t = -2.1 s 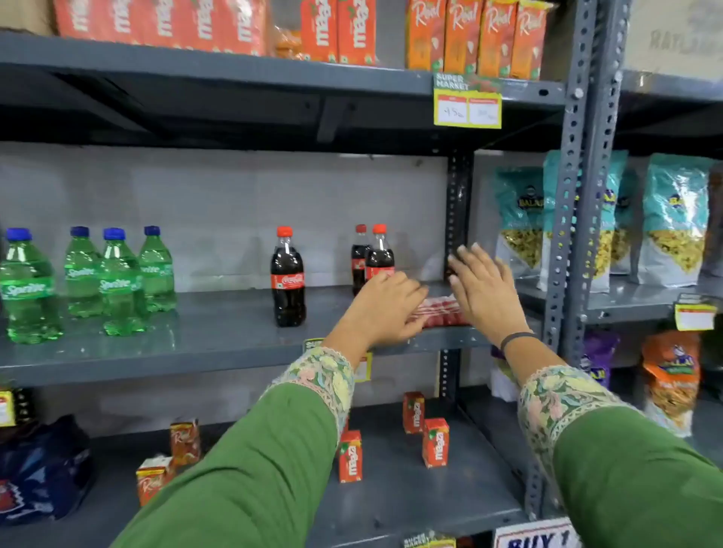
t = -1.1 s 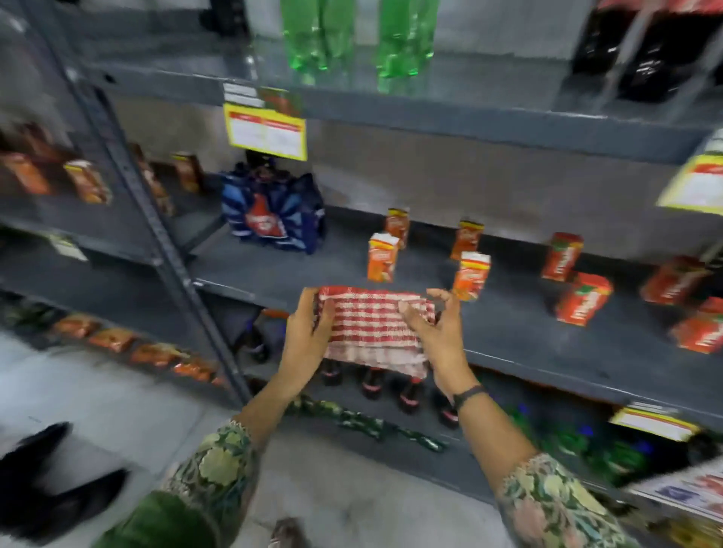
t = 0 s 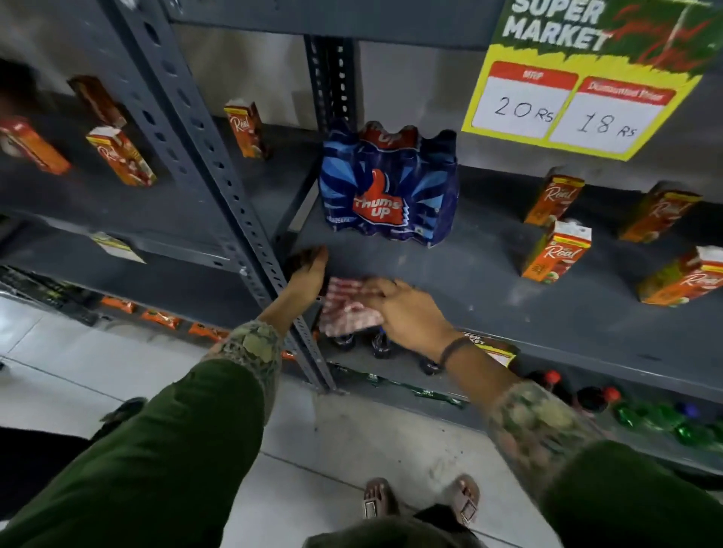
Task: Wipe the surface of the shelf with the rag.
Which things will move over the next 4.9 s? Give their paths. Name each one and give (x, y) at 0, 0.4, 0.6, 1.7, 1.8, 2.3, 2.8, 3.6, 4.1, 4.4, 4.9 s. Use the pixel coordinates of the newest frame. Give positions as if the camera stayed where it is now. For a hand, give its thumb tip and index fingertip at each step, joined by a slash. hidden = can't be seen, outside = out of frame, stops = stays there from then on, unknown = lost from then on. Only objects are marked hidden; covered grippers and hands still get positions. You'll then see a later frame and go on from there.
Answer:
red and white checked rag: (352, 306) (416, 279) (420, 317) (597, 328) (546, 325) (668, 361) (671, 377) outside outside outside outside
left hand: (326, 248)/(312, 248) (338, 272)/(323, 249) (343, 272)/(323, 249) (404, 289)/(391, 258) (419, 294)/(404, 261) (564, 322)/(532, 288) (564, 326)/(535, 291) (625, 355)/(597, 316) (670, 367)/(628, 330) outside/(706, 343) outside
right hand: (387, 313)/(356, 296) (437, 312)/(417, 281) (456, 333)/(440, 293) (608, 366)/(601, 334) (568, 357)/(552, 330) (686, 373)/(639, 349) (703, 409)/(651, 360) outside outside outside outside

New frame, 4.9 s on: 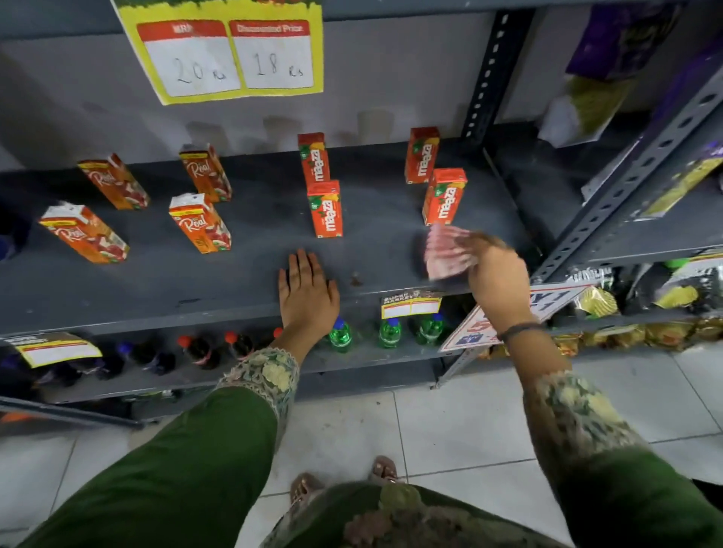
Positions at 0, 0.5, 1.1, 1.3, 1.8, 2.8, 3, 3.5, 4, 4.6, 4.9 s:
red and white checked rag: (454, 252) (463, 250) (493, 161) (481, 205) (488, 229) (403, 269) (400, 194) (374, 208) (394, 233) (382, 249) (359, 262)
left hand: (330, 279)/(308, 253) (347, 283)/(322, 253) (364, 278)/(342, 251) (364, 279)/(342, 248) (365, 277)/(343, 251) (309, 274)/(280, 251) (311, 273)/(283, 248) (311, 274)/(285, 249) (311, 272)/(285, 247) (307, 270)/(284, 247) (251, 276)/(237, 253)
right hand: (481, 269)/(463, 243) (491, 270)/(471, 247) (514, 171)/(515, 151) (485, 181)/(487, 174) (477, 228)/(486, 209) (399, 291)/(396, 262) (401, 211)/(399, 178) (366, 218)/(348, 195) (391, 245)/(384, 212) (368, 261)/(375, 233) (345, 276)/(352, 250)

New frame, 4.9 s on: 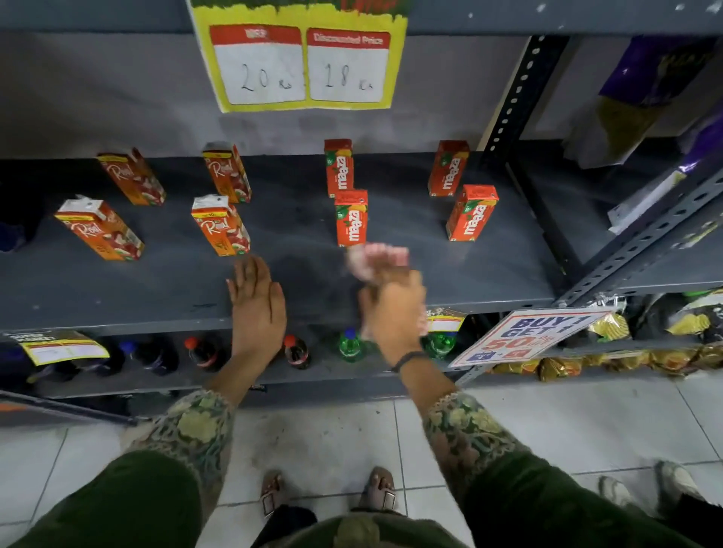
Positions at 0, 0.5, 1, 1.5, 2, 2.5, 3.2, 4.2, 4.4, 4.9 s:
red and white checked rag: (382, 275) (297, 287) (290, 250) (288, 207) (283, 273) (291, 277) (194, 291) (179, 237) (175, 256) (182, 250)
left hand: (273, 284)/(257, 259) (195, 292)/(167, 264) (197, 293)/(172, 263) (197, 291)/(172, 262) (196, 291)/(171, 261) (178, 293)/(150, 261) (56, 292)/(34, 264) (63, 294)/(44, 263) stops
right hand: (367, 289)/(375, 262) (277, 299)/(286, 267) (283, 265)/(287, 232) (285, 218)/(272, 184) (268, 281)/(261, 255) (267, 286)/(280, 260) (171, 296)/(186, 272) (165, 247)/(164, 228) (165, 267)/(157, 242) (167, 256)/(164, 229)

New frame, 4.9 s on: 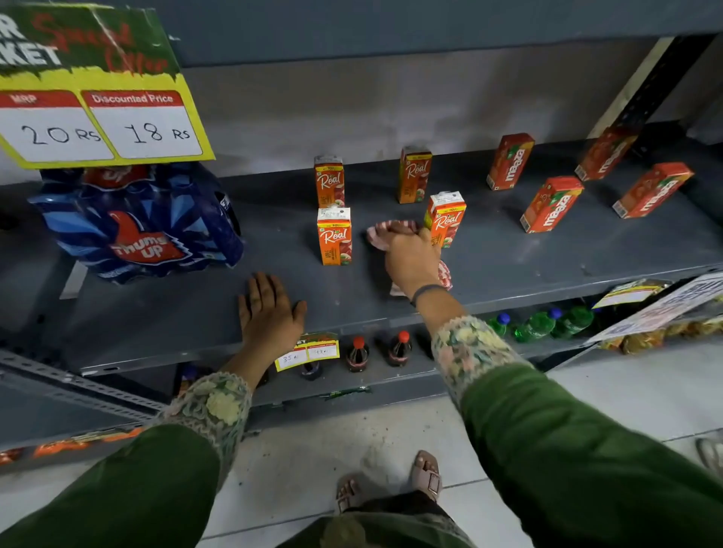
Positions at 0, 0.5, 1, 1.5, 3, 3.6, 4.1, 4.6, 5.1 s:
red and white checked rag: (404, 249) (423, 286) (457, 281) (338, 301) (317, 297) (297, 267) (202, 307) (157, 351) (150, 365)
left hand: (300, 301)/(270, 275) (296, 296)/(267, 265) (342, 254)/(323, 236) (257, 282)/(247, 267) (162, 311)/(161, 292) (167, 318)/(163, 296) (146, 304)/(145, 300) (49, 310)/(104, 301) (47, 307)/(105, 298)
right hand: (395, 255)/(380, 231) (413, 294)/(409, 267) (449, 289)/(450, 262) (336, 318)/(325, 285) (312, 309)/(315, 273) (294, 277)/(290, 252) (212, 315)/(193, 291) (168, 358)/(142, 345) (162, 374)/(128, 363)

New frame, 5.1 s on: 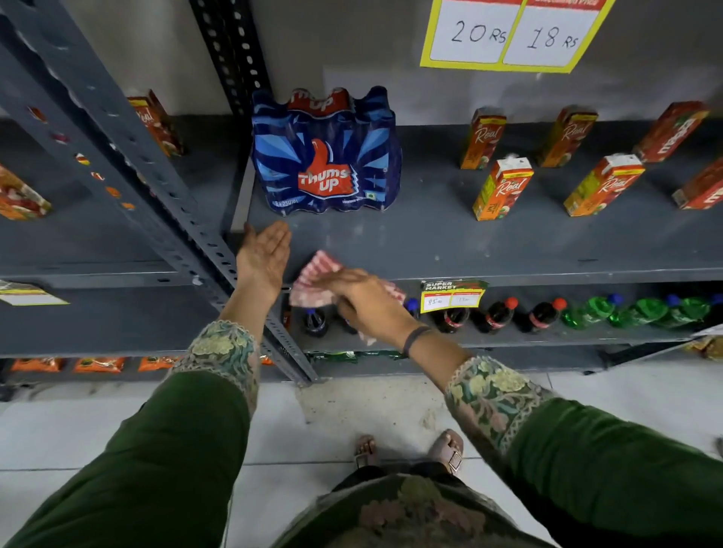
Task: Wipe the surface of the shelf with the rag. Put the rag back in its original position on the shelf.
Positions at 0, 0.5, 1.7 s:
red and white checked rag: (332, 287) (341, 291) outside
left hand: (249, 224)/(279, 225) (286, 218)/(294, 221) outside
right hand: (342, 296)/(314, 282) (353, 298)/(335, 282) outside

